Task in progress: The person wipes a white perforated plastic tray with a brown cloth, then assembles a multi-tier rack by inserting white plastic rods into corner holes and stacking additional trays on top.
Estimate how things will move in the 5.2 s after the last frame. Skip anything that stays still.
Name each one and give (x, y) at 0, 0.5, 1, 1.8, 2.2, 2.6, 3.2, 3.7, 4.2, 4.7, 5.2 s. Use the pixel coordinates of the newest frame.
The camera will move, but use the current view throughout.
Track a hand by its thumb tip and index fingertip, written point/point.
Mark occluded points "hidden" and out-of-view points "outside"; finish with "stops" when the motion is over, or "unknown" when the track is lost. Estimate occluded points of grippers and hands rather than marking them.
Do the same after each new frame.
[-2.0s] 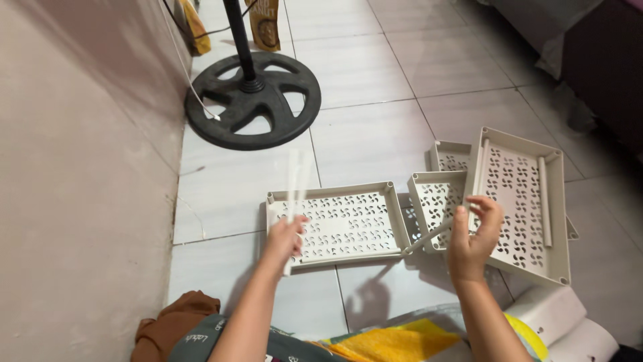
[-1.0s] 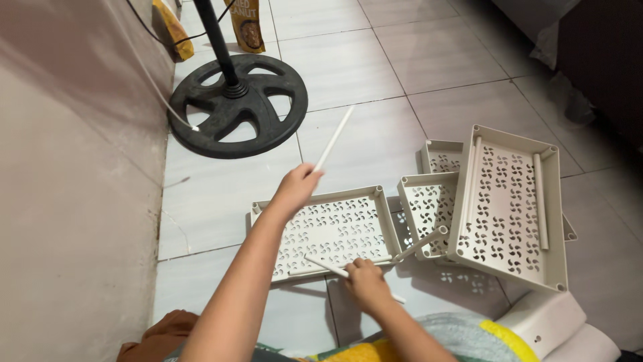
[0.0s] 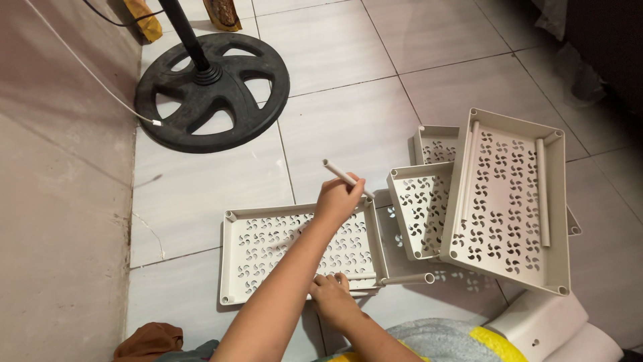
white plastic rod: (349, 180) (379, 179) (359, 170) (385, 164) (371, 162) (371, 160) (369, 158) (371, 154) (373, 155) (379, 155) (387, 169)
white plastic rod: (352, 294) (323, 297) (318, 292) (312, 284) (310, 283) (309, 282) (304, 287) (305, 284) (305, 284) (302, 282) (318, 283)
white perforated plastic tray: (301, 251) (300, 252) (298, 248) (298, 244) (296, 244) (294, 243) (290, 248) (292, 245) (296, 243) (295, 239) (304, 240)
left hand: (361, 183)/(360, 189) (382, 183)/(376, 187) (368, 173)/(362, 180) (382, 173)/(380, 175) (378, 176)/(374, 180) (383, 161)/(378, 168) (386, 155)/(376, 175) (391, 147)/(381, 171) (388, 151)/(379, 169) (394, 146)/(388, 168) (327, 201)/(320, 190)
right hand: (314, 302)/(303, 287) (307, 300)/(304, 274) (304, 292)/(301, 270) (304, 296)/(300, 268) (304, 292)/(300, 265) (304, 291)/(301, 268) (301, 288)/(301, 263) (301, 287)/(303, 261) (301, 293)/(303, 269) (306, 288)/(309, 264) (308, 287)/(314, 275)

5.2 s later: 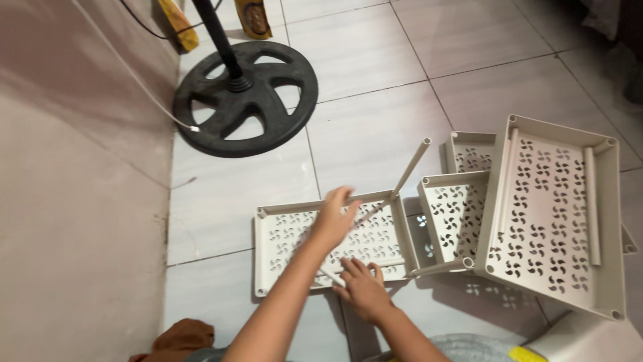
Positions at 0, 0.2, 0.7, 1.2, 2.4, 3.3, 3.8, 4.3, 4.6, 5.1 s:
white plastic rod: (347, 286) (339, 279) (295, 269) (216, 197) (252, 176) (258, 191) (258, 188) (264, 187) stops
white plastic rod: (359, 266) (359, 266) (359, 266) (359, 266) (359, 266) (359, 266) (359, 266) (366, 265) (356, 235) (223, 286)
white perforated plastic tray: (334, 242) (339, 249) (339, 249) (346, 240) (352, 243) (352, 245) (349, 242) (342, 240) (352, 242) (355, 244)
left hand: (358, 204)/(351, 194) (309, 246)/(309, 244) (295, 237)/(305, 240) (211, 160)/(225, 188) (269, 149)/(275, 176) (264, 168)/(278, 187) (274, 184)/(268, 194) (377, 265)/(372, 257) (357, 236)/(352, 234) (238, 287)/(244, 284)
right hand: (337, 289)/(342, 277) (333, 281)/(338, 273) (326, 289)/(333, 266) (350, 287)/(347, 276) (343, 290)/(341, 254) (345, 290)/(342, 254) (343, 290)/(344, 249) (368, 302)/(382, 267) (359, 286)/(369, 263) (347, 289)/(356, 282)

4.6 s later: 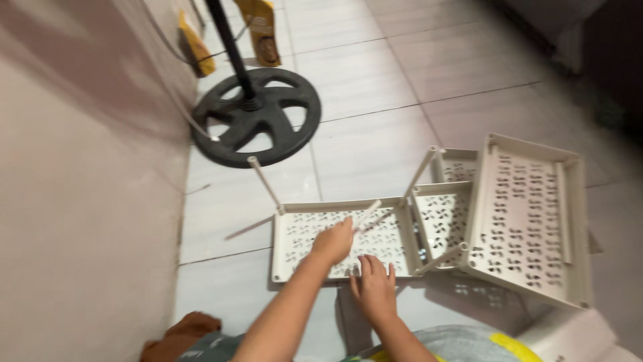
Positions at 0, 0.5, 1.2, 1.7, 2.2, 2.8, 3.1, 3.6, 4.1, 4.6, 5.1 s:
white plastic rod: (349, 229) (232, 273) (269, 273) (259, 291) (269, 270) (255, 292) stops
white perforated plastic tray: (346, 240) (349, 244) (351, 245) (350, 240) (345, 261) stops
white perforated plastic tray: (526, 217) (526, 217) (526, 217) (526, 217) (526, 217) (529, 216) (559, 208) (475, 149) (361, 191) (359, 192) (369, 190)
left hand: (351, 234)/(346, 233) (244, 277)/(249, 276) (267, 290)/(270, 284) (265, 303)/(269, 299) (279, 278)/(278, 274) (326, 319)/(326, 302) (312, 317)/(310, 297) (238, 173)/(261, 176) (233, 211)/(252, 219) (239, 217)/(257, 222) (245, 230)/(267, 225)
right hand: (353, 279)/(361, 258) (342, 283)/(351, 277) (339, 283)/(351, 272) (339, 282)/(349, 271) (367, 287)/(368, 273) (562, 285)/(555, 284) (630, 292)/(616, 282) (626, 185)/(604, 184) (459, 143)/(451, 157) (451, 146)/(440, 157) (461, 136)/(459, 152)

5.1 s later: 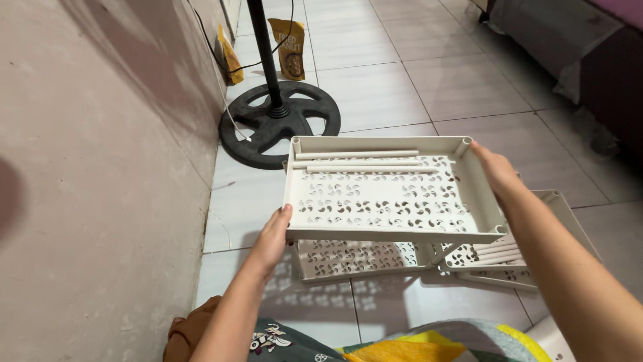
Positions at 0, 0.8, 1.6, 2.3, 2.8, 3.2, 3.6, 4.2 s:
white perforated plastic tray: (388, 188) (381, 193) (375, 191) (375, 194) (377, 193) (380, 194) (390, 197) (392, 197)
left hand: (286, 208)/(301, 208) (278, 224)/(290, 211) (268, 222)/(286, 214) (270, 221)/(287, 214) (274, 218)/(288, 212) (276, 217)/(289, 207) (273, 227)/(298, 215) (281, 237)/(301, 234)
right hand: (471, 145)/(468, 161) (498, 212)/(472, 210) (482, 250)/(474, 239) (482, 253)/(477, 241) (495, 224)/(473, 214) (488, 224)/(489, 210) (300, 248)/(303, 221) (282, 249)/(279, 231)

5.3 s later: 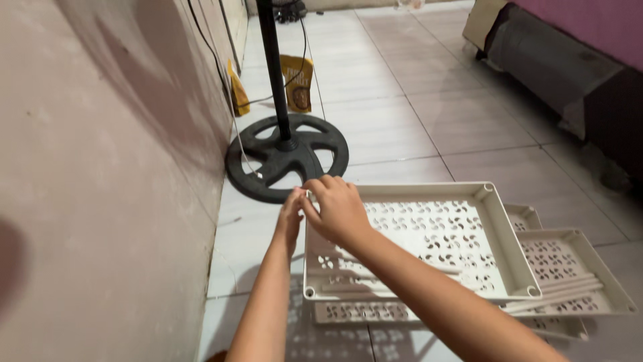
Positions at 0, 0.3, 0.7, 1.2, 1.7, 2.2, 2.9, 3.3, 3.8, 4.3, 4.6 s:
white perforated plastic tray: (414, 241) (417, 246) (418, 244) (416, 243) (410, 242) (393, 242) (392, 241) (398, 244) (400, 241) (414, 247) (414, 247)
white plastic rod: (387, 269) (387, 269) (387, 269) (387, 269) (387, 269) (387, 269) (387, 269) (387, 269) (387, 269) (387, 269) (374, 266)
left hand: (294, 191)/(308, 191) (307, 190)/(323, 197) (303, 193)/(323, 197) (301, 188)/(326, 194) (298, 194)/(315, 191) (410, 172)/(399, 161) (463, 190)/(463, 184) (461, 191)/(463, 188) (461, 196)/(463, 188) (432, 243)/(430, 237) (406, 268)/(404, 261)
right hand: (302, 201)/(307, 192) (298, 187)/(322, 199) (300, 188)/(324, 199) (304, 183)/(324, 199) (306, 178)/(317, 191) (489, 165)/(477, 167) (473, 181)/(450, 188) (470, 184)/(449, 193) (464, 183)/(446, 196) (490, 198)/(479, 206) (511, 245)/(497, 241)

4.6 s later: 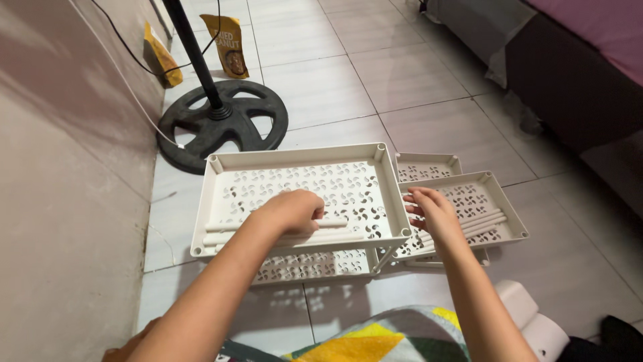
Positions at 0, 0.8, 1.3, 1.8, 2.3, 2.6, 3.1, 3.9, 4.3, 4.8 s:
white plastic rod: (277, 225) (402, 175) (423, 175) (450, 174) (460, 171) (451, 170) (447, 182) stops
white plastic rod: (276, 236) (276, 236) (276, 236) (276, 236) (276, 236) (276, 236) (276, 236) (267, 155) (319, 101) (380, 97)
left hand: (317, 224)/(317, 218) (415, 136)/(409, 170) (453, 152)/(434, 188) (490, 153)/(458, 193) (499, 159)/(470, 195) (489, 162)/(462, 194) (427, 209)/(421, 189) (280, 152)/(277, 169) (321, 65)/(326, 104) (395, 76)/(388, 108)
right hand: (419, 193)/(410, 191) (414, 238)/(412, 223) (416, 234)/(411, 223) (419, 238)/(415, 229) (412, 240)/(412, 227) (419, 236)/(414, 222) (438, 212)/(450, 187) (457, 193)/(429, 181) (397, 160)/(400, 145) (384, 167)/(380, 148)

